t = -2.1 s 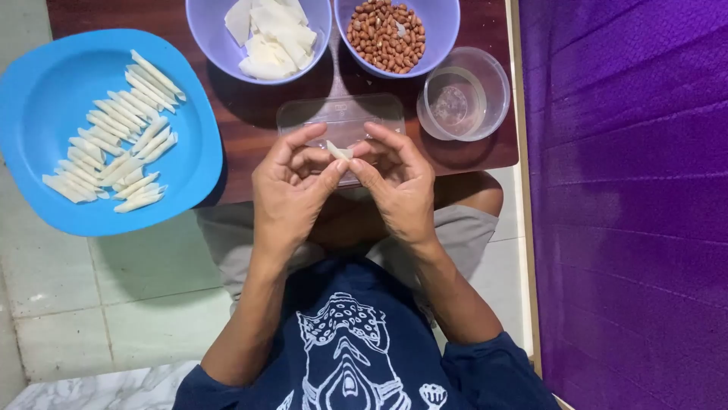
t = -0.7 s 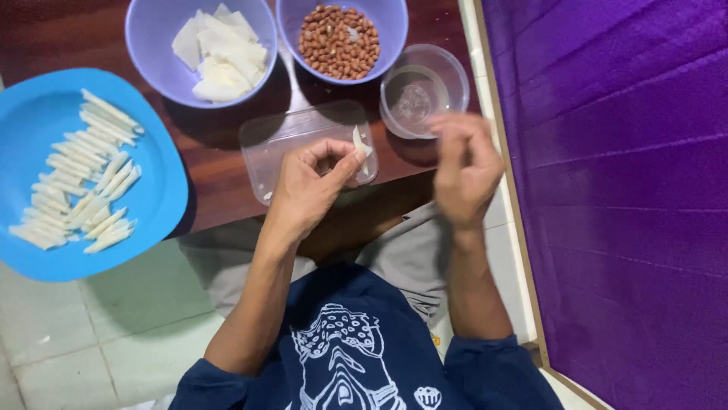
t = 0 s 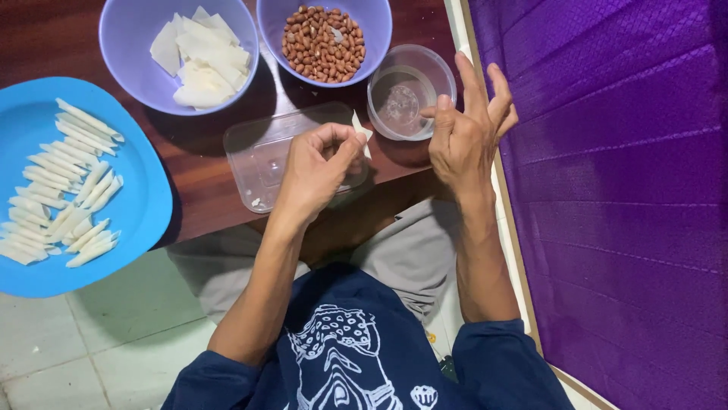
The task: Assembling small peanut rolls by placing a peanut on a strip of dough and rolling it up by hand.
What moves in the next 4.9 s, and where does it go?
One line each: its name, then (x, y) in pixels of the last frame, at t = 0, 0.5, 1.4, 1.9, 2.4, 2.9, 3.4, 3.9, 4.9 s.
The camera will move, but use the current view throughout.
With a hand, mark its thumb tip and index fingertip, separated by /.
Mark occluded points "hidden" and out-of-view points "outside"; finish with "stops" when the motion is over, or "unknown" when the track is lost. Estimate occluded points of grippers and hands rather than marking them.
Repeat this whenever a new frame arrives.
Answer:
rolled white dough piece: (361, 134) (355, 136) (355, 153) (353, 157) (354, 164) (353, 164) (344, 162) (342, 158) (334, 177)
left hand: (362, 141)/(366, 146) (355, 141)/(360, 150) (355, 162)/(362, 164) (352, 163)/(354, 165) (357, 173)/(359, 170) (355, 172)/(358, 169) (345, 168)/(349, 168) (344, 167)/(347, 164) (345, 189)/(340, 174)
right hand: (438, 98)/(420, 111) (418, 131)/(414, 134) (374, 179)/(364, 158) (390, 166)/(371, 147) (360, 167)/(362, 160) (359, 163)/(361, 160) (359, 162)/(351, 154) (350, 163)/(349, 159) (340, 184)/(335, 185)

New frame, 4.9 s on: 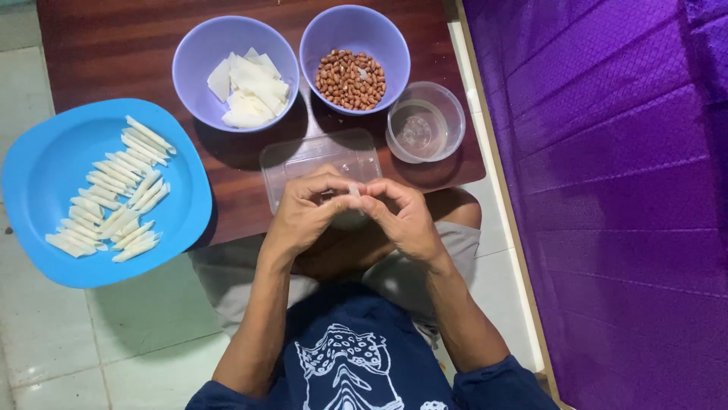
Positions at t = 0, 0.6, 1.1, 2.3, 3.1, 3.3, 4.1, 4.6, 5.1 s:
rolled white dough piece: (354, 192) (357, 187) (386, 171) (336, 173) (135, 213) (129, 220) (126, 219) (128, 230) (128, 230)
left hand: (364, 204)/(359, 190) (351, 172)/(356, 172) (392, 158)/(398, 168) (336, 175)/(340, 168) outside/(4, 233) (25, 249)/(10, 237) (28, 231)/(35, 224) (159, 183)/(154, 169) (161, 174)/(157, 158)
right hand: (359, 200)/(354, 200) (364, 194)/(361, 194) (401, 178)/(395, 176) (334, 190)/(335, 181) (120, 216)/(113, 215) (109, 220)/(111, 212) (98, 218)/(107, 221) (213, 118)/(196, 114) (236, 101)/(219, 91)

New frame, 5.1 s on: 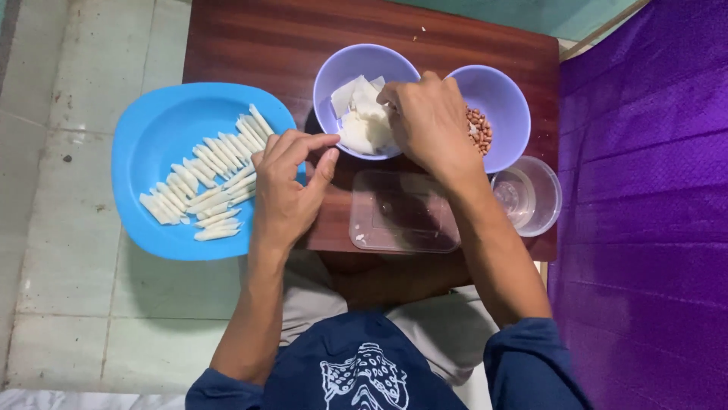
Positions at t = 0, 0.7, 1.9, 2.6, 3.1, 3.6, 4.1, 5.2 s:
flat white dough strip: hidden hidden (407, 186) (423, 212) (431, 210) (425, 217) (438, 213) (436, 219)
left hand: (338, 158)/(339, 143) (329, 164)/(328, 147) (403, 186)/(403, 182) (423, 208)/(422, 186) (418, 195)/(425, 181) (414, 205)/(421, 181) (425, 205)/(426, 199) (425, 201)/(426, 200)
right hand: (400, 113)/(389, 99) (383, 102)/(380, 102) (409, 197)/(408, 172) (433, 216)/(425, 217) (435, 214)/(441, 194) (423, 216)/(431, 191) (436, 203)/(448, 177) (429, 209)/(446, 174)

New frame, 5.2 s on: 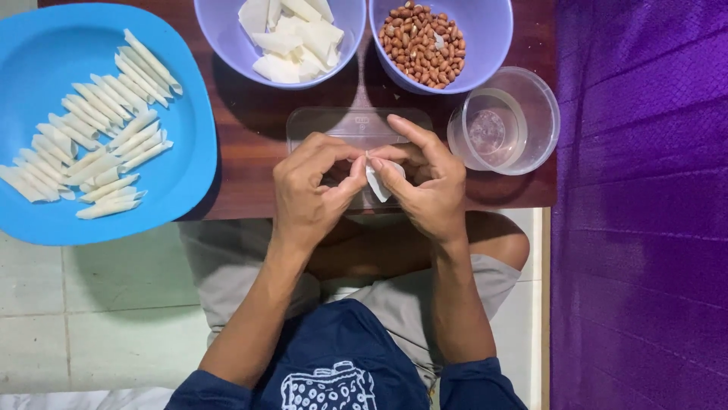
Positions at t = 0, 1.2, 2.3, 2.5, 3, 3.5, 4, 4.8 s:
left hand: (365, 155)/(364, 155) (362, 158)/(361, 159) (367, 159)/(366, 159) (365, 157)/(365, 158) (366, 159)/(365, 159) (366, 159)/(363, 163) (363, 164)/(358, 168) (361, 163)/(362, 160)

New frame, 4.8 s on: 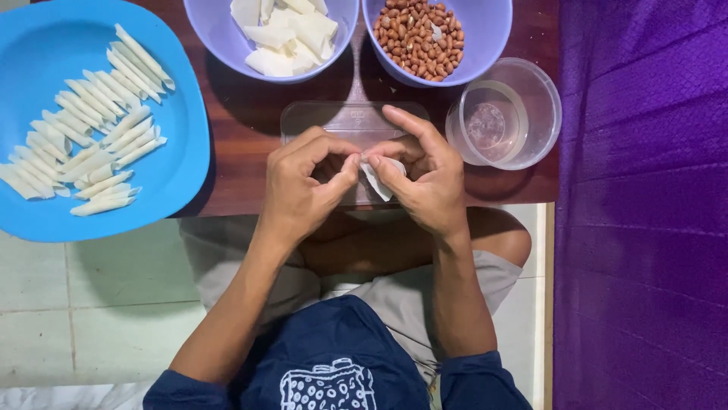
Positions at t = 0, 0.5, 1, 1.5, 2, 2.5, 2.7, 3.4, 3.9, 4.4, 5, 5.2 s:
flat white dough strip: (382, 178) (353, 156) (341, 158) (346, 164) (343, 163) (356, 157) (359, 156) (357, 166) (364, 155) stops
left hand: (358, 158)/(358, 155) (335, 149)/(337, 147) (330, 160)/(327, 146) (337, 177)/(329, 157) (343, 157)/(349, 146) (351, 160)/(342, 153) (350, 160)/(336, 157) (345, 154)/(342, 154) (351, 161)/(345, 157) (354, 165)/(341, 165) (351, 156)/(344, 148) (332, 145)/(336, 135)
right hand: (373, 163)/(388, 107) (371, 163)/(382, 109) (365, 163)/(375, 106) (370, 148)/(375, 103) (358, 165)/(356, 129) (363, 163)/(368, 124) (374, 160)/(371, 117) (378, 159)/(367, 119) (371, 147)/(378, 106) (364, 151)/(377, 105) (376, 142)/(385, 144) (391, 138)/(382, 148)

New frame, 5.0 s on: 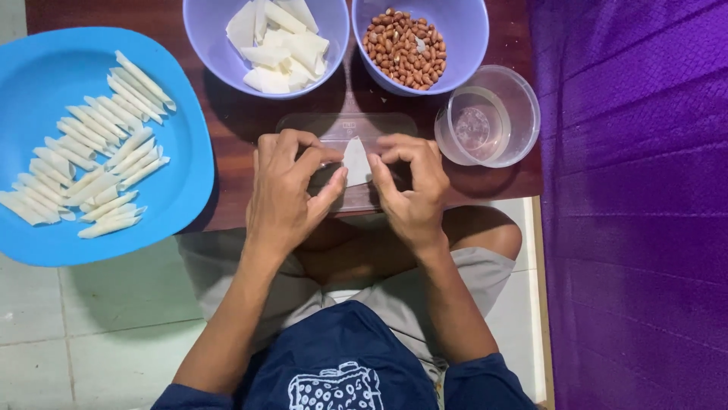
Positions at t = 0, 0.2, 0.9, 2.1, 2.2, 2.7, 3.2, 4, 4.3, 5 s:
single peanut: hidden hidden hidden hidden hidden hidden hidden (368, 182) (375, 169) (350, 184)
left hand: (346, 170)/(339, 163) (328, 161)/(331, 152) (316, 161)/(333, 147) (364, 74)/(379, 57) (365, 71)/(380, 53) (374, 80)/(386, 56) (366, 107)/(378, 85) (354, 189)/(352, 185) (357, 187)/(352, 179) (348, 190)/(345, 187)
right hand: (369, 156)/(378, 157) (383, 151)/(375, 161) (391, 151)/(377, 164) (407, 65)/(393, 47) (399, 68)/(379, 50) (425, 82)/(413, 71) (423, 58)/(423, 58) (371, 185)/(366, 179) (382, 168)/(374, 164) (358, 182)/(351, 181)

